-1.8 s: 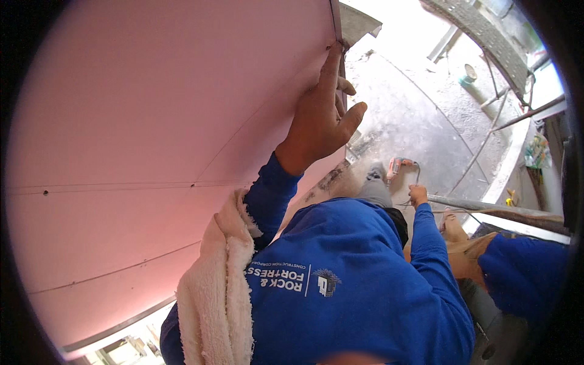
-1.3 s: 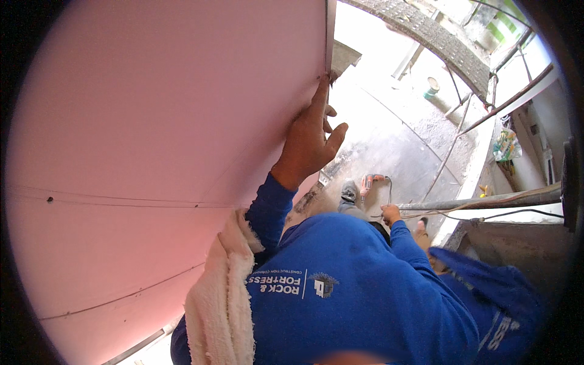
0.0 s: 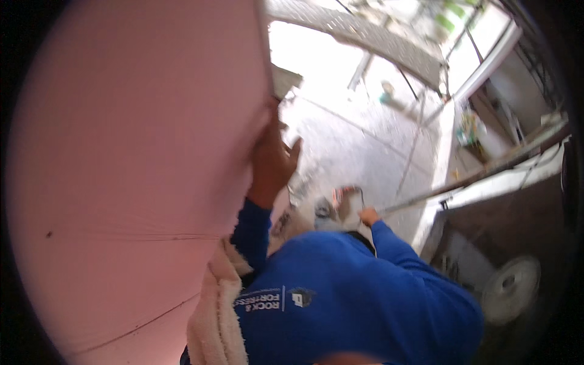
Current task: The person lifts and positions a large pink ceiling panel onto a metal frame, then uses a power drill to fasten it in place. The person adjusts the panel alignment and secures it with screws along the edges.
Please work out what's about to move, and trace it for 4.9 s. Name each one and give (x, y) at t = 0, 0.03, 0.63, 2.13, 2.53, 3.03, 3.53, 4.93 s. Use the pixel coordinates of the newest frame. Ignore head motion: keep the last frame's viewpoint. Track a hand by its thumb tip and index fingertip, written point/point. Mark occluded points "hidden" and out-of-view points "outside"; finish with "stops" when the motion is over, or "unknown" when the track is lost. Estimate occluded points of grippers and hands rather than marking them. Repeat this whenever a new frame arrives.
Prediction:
left hand: (299, 138)/(271, 103) (298, 137)/(271, 103) (289, 145)/(262, 105) (284, 152)/(266, 109) (288, 202)/(273, 173) (306, 272)/(288, 271) (321, 269)/(298, 263) (317, 254)/(297, 246)
right hand: (356, 215)/(360, 216) (356, 217)/(361, 218) (363, 249)/(365, 249) (362, 220)/(361, 218) (337, 197)/(339, 197) (341, 218)/(342, 218) (343, 201)/(344, 197) (350, 204)/(349, 201)

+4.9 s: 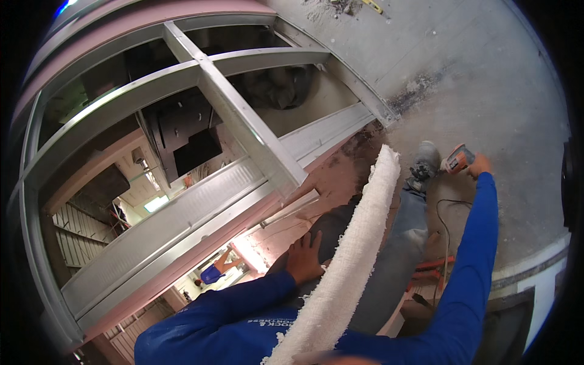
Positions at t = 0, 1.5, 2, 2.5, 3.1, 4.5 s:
orange corded power drill: (459, 159) (287, 248) (290, 213) (297, 210) (293, 211) (288, 206)
left hand: (328, 263)/(318, 233) (296, 240)/(299, 228) (293, 215)/(299, 198) (289, 214)/(303, 193) (282, 207)/(302, 193) (276, 203)/(300, 191)
right hand: (469, 171)/(473, 160) (279, 250)/(303, 241) (282, 220)/(309, 210) (295, 206)/(317, 208) (292, 208)/(311, 213) (285, 205)/(306, 205)

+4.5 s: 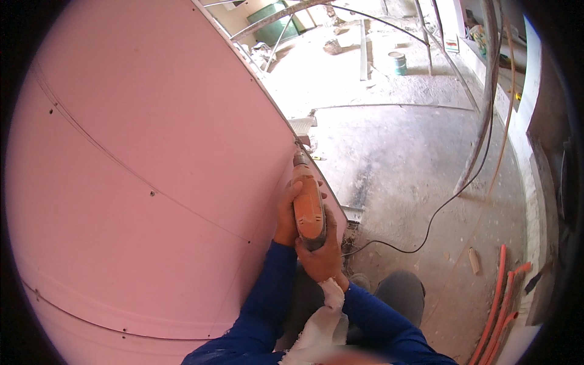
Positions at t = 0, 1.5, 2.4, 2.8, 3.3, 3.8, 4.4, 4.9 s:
orange corded power drill: (308, 203) (294, 203) (287, 194) (287, 192) stops
left hand: (296, 182)/(316, 182) (283, 183)/(306, 187) (296, 223)/(290, 200) (297, 222)/(294, 201) (295, 221)/(295, 204) (294, 219)/(294, 202) (294, 219)/(294, 208) (296, 215)/(297, 206)
right hand: (299, 241)/(327, 207) (287, 240)/(316, 206) (265, 240)/(301, 209) (266, 240)/(304, 209) (265, 240)/(304, 206) (269, 245)/(305, 202) stops

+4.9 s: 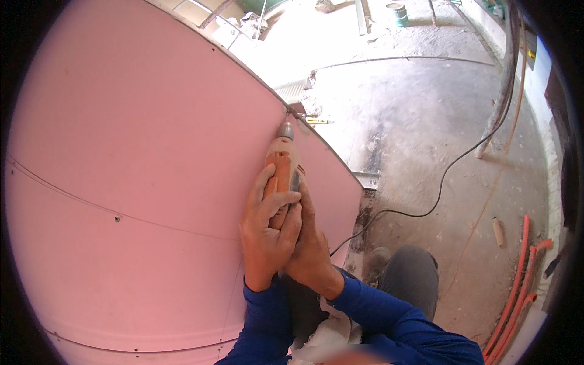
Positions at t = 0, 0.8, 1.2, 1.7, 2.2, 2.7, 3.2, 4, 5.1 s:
orange corded power drill: (282, 172) (291, 162) (296, 155) (298, 153) (316, 176) (416, 190) (413, 192) (392, 198) (374, 225)
left hand: (295, 205)/(294, 194) (307, 189)/(306, 181) (318, 186)/(316, 178) (324, 179)/(321, 174) (336, 206)/(332, 198) (300, 179)/(302, 172) (315, 175)/(318, 167) (346, 189)/(344, 183) (373, 220)/(376, 228)
right hand: (271, 237)/(308, 184) (288, 226)/(325, 164) (303, 222)/(329, 164) (312, 214)/(333, 158) (321, 233)/(345, 180) (414, 228)/(408, 199) (425, 234)/(407, 206) (392, 222)/(400, 190) (384, 249)/(388, 238)

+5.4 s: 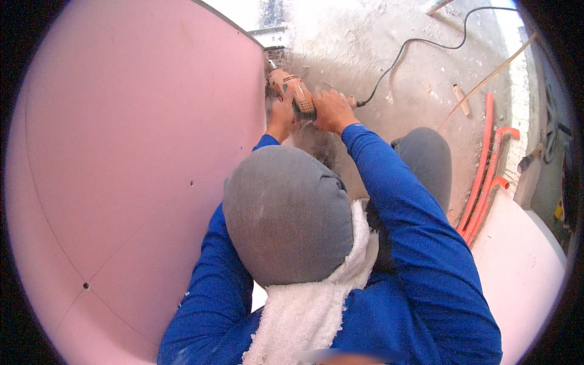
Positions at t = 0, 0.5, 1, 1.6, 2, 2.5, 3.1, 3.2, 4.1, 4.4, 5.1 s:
orange corded power drill: (294, 92) (292, 91) (290, 91) (288, 93) (288, 91) (285, 92) (284, 90) (284, 91) (287, 89) (288, 88) (296, 80)
left hand: (291, 86)/(298, 94) (290, 85)/(295, 91) (293, 83)/(286, 97) (295, 84)/(285, 97) (293, 85)/(285, 95) (289, 88)/(279, 100) (288, 87)/(280, 96) (289, 88)/(280, 96) (290, 83)/(278, 93) (290, 81)/(284, 90) (293, 69)/(299, 81)
right hand: (317, 120)/(318, 103) (317, 115)/(316, 101) (311, 119)/(313, 104) (312, 120)/(311, 109) (311, 118)/(311, 107) (299, 124)/(304, 110) (301, 123)/(304, 110) (301, 123)/(304, 110) (298, 119)/(307, 104) (300, 116)/(306, 103) (321, 97)/(320, 89)

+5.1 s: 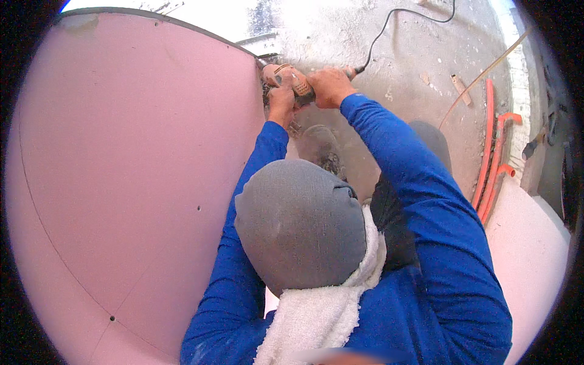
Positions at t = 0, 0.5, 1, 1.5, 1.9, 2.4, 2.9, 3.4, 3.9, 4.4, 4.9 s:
orange corded power drill: (292, 82) (288, 83) (285, 86) (287, 84) (288, 83) (293, 92) (297, 44) outside hidden hidden hidden
left hand: (287, 70)/(295, 83) (287, 73)/(295, 88) (290, 76)/(278, 94) (288, 75)/(291, 93) (285, 74)/(296, 87) (287, 82)/(297, 94) (305, 43)/(278, 52) outside unknown
right hand: (319, 97)/(317, 89) (318, 98)/(315, 91) (307, 108)/(308, 96) (309, 103)/(312, 91) (316, 99)/(313, 90) (322, 105)/(318, 98) (327, 92)/(327, 61) (304, 40)/outside unknown

